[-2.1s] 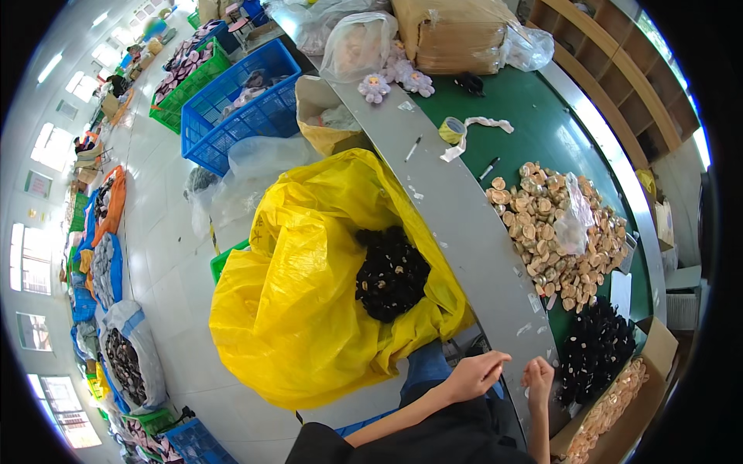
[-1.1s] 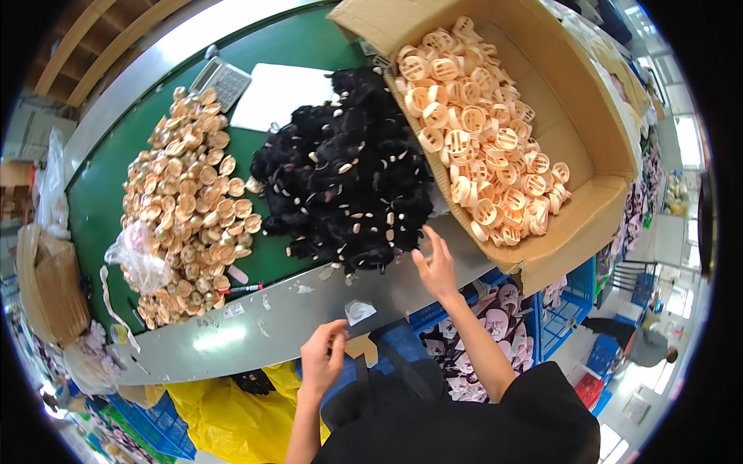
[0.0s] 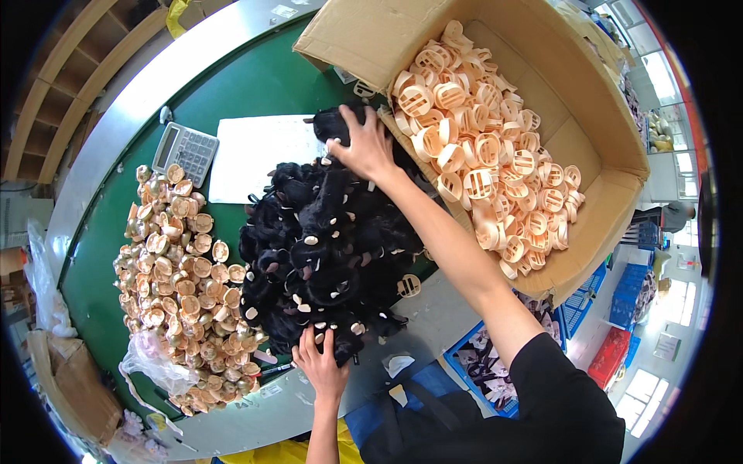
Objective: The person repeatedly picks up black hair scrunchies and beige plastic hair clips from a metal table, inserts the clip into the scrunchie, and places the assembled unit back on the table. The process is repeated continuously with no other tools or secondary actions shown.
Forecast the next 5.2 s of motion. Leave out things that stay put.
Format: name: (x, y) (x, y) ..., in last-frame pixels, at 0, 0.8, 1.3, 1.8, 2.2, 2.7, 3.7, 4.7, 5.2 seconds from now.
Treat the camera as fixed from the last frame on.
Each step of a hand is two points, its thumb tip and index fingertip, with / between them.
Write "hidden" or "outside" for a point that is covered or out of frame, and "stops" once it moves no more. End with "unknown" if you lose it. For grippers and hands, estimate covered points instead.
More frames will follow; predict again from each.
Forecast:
black horned plush toy: (337, 342) (330, 357) (360, 379) (399, 395) (418, 399) (403, 399) (318, 429) (343, 433) (376, 428)
gold domed plastic shell: hidden hidden hidden hidden hidden hidden (230, 342) (280, 392) (396, 422)
black horned plush toy: (337, 123) (309, 228) hidden hidden hidden hidden hidden hidden hidden
left hand: (342, 356)/(329, 330) (333, 358)/(319, 348) (374, 377)/(352, 364) (393, 400)/(389, 392) (407, 404)/(403, 395) (414, 425)/(396, 401) (321, 437)/(298, 420) (340, 435)/(316, 428) (373, 432)/(371, 420)
right hand: (332, 144)/(347, 108) (332, 269)/(321, 235) (403, 371)/(397, 359) (411, 400)/(410, 388) (429, 393)/(420, 391) (397, 406)/(401, 400) (231, 347)/(232, 335) (277, 392)/(260, 397) (392, 426)/(384, 422)

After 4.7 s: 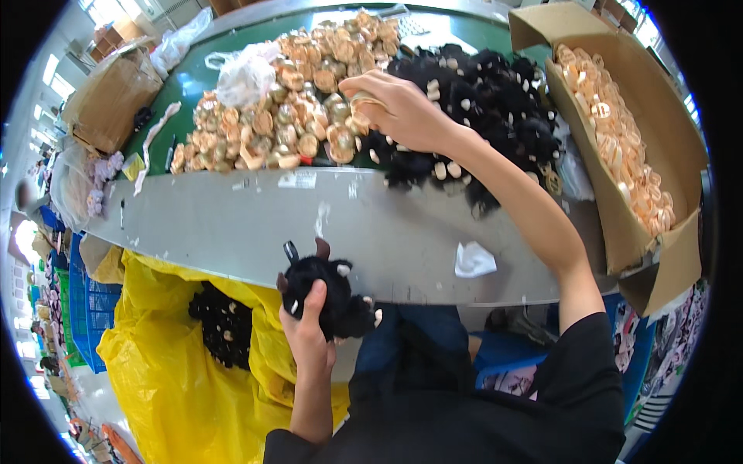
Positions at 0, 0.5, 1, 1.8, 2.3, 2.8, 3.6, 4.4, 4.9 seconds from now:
black horned plush toy: (324, 296) (378, 336) (383, 333) (388, 346) (380, 321) (374, 326) (399, 324) (395, 318) (395, 308)
gold domed plastic shell: (365, 107) (435, 329) (441, 329) (428, 319) (451, 320) (424, 322) (432, 318) (431, 322) (428, 312)
left hand: (324, 284)/(298, 256) (372, 333)/(383, 316) (393, 335)/(384, 298) (378, 360)/(384, 323) (402, 324)/(397, 299) (386, 324)/(380, 310) (404, 327)/(399, 311) (403, 324)/(396, 303) (406, 311)/(402, 298)
right hand: (362, 102)/(346, 82) (427, 325)/(414, 316) (426, 324)/(422, 313) (402, 316)/(403, 312) (438, 317)/(432, 290) (407, 322)/(411, 304) (413, 325)/(420, 301) (427, 327)/(420, 306) (407, 319)/(424, 293)

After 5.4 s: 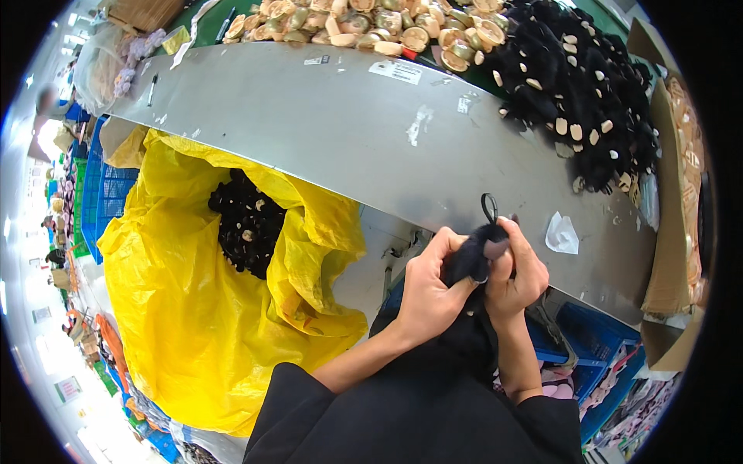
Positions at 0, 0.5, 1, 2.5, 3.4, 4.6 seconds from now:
black horned plush toy: (475, 258) (448, 272) (488, 295) (558, 264) (502, 297) (510, 254)
gold domed plastic shell: (495, 282) (470, 287) (483, 315) hidden hidden hidden
left hand: (480, 268)/(471, 255) (453, 289)/(451, 264) (484, 299)/(483, 276) (525, 302)/(516, 268) (502, 298)/(478, 301) (502, 259)/(506, 240)
right hand: (497, 244)/(507, 216) (477, 306)/(446, 256) (470, 336)/(487, 305) (538, 278)/(541, 251) (501, 294)/(481, 323) (617, 184)/(628, 177)

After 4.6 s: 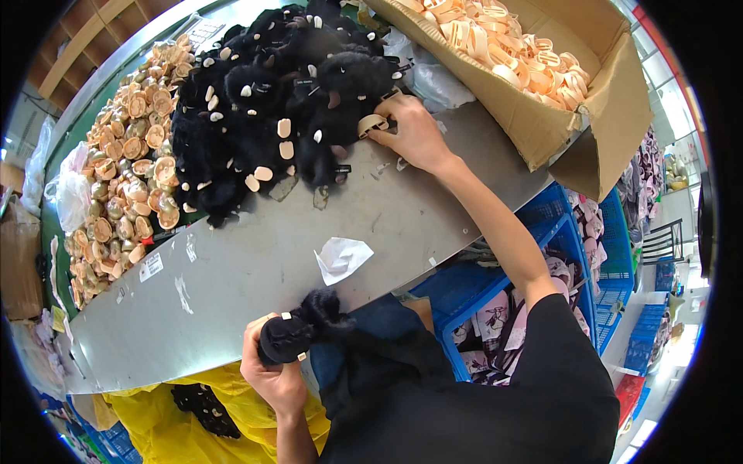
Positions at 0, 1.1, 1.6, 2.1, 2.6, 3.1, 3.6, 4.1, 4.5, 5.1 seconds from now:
black horned plush toy: (297, 329) (283, 381) (275, 399) (262, 353) (249, 354) (226, 417) hidden hidden hidden hidden
beige slotted plastic ring: (373, 124) (273, 395) (269, 420) (263, 366) hidden hidden hidden hidden hidden hidden
black horned plush toy: hidden hidden hidden hidden hidden hidden hidden hidden (275, 69) (232, 164)
gold domed plastic shell: hidden hidden hidden hidden hidden hidden (141, 246) (170, 242) hidden hidden
left hand: (294, 339)/(280, 327) (303, 372)/(288, 367) (302, 379)/(255, 379) (260, 356)/(261, 348) (271, 357)/(268, 367) (211, 422)/(211, 426) (219, 419)/(209, 417) (259, 395)/(249, 401) (246, 395)/(244, 402) (217, 386)/(211, 379)
right hand: (372, 131)/(379, 109) (245, 347)/(273, 347) (261, 370)/(287, 377) (267, 366)/(284, 341) (235, 361)/(243, 343) (213, 340)/(210, 322) (144, 253)/(144, 240) (180, 254)/(175, 248) (274, 85)/(278, 75) (243, 206)/(258, 192)

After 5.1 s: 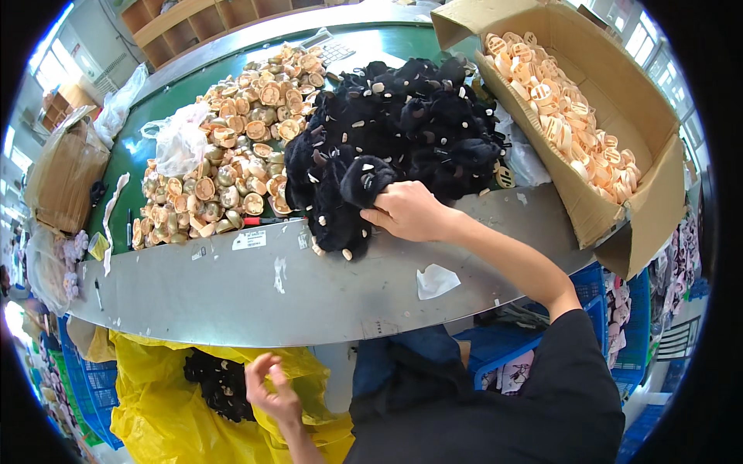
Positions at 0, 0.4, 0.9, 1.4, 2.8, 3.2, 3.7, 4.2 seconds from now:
black horned plush toy: (367, 181) (374, 263) (395, 294) (386, 327) (372, 323) (350, 344) (362, 346) (369, 352)
gold domed plastic shell: hidden hidden (435, 313) (421, 335) hidden (425, 329) (413, 338) (422, 334)
left hand: (276, 364)/(271, 356) (366, 265)/(350, 238) (383, 321)/(372, 291) (397, 349)/(376, 312) (368, 359)/(361, 320) (327, 334)/(330, 304) (366, 351)/(354, 320) (366, 373)/(366, 343)
right hand: (368, 218)/(379, 211) (404, 297)/(407, 286) (404, 311)/(413, 307) (397, 338)/(393, 330) (368, 360)/(363, 347) (406, 346)/(400, 323) (379, 354)/(380, 337) (393, 347)/(390, 343)

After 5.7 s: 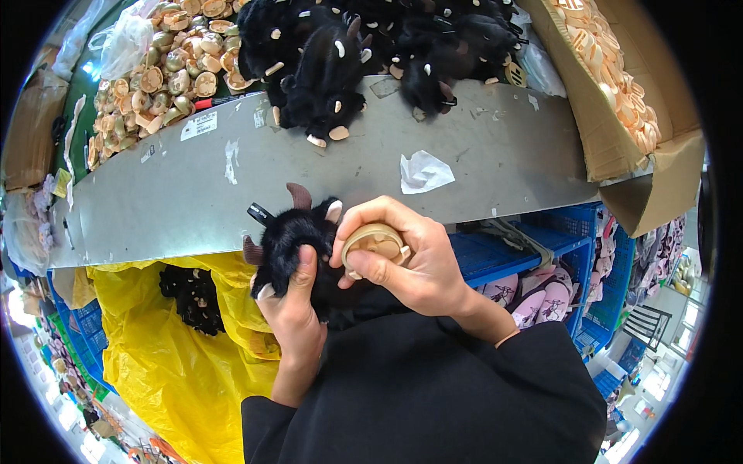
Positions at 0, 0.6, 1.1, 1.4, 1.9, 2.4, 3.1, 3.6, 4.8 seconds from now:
black horned plush toy: (298, 249) (301, 250) (317, 257) (329, 265) (337, 255) (327, 235) (334, 233) (350, 281) (296, 301)
gold domed plastic shell: (374, 249) (345, 241) (362, 257) (369, 233) (378, 220) (374, 228) (366, 235) (382, 296) hidden
left hand: (307, 249)/(277, 216) (318, 252)/(312, 240) (333, 256)/(335, 248) (317, 272)/(325, 235) (355, 269)/(338, 223) (339, 238)/(325, 208) (351, 235)/(333, 216) (355, 297)/(341, 272) (291, 291)/(268, 290)
right hand: (350, 256)/(344, 208) (330, 235)/(334, 211) (334, 284)/(340, 233) (344, 257)/(345, 225) (360, 233)/(357, 208) (341, 243)/(364, 191) (374, 246)/(345, 196) (391, 329)/(354, 282) (311, 311)/(291, 289)

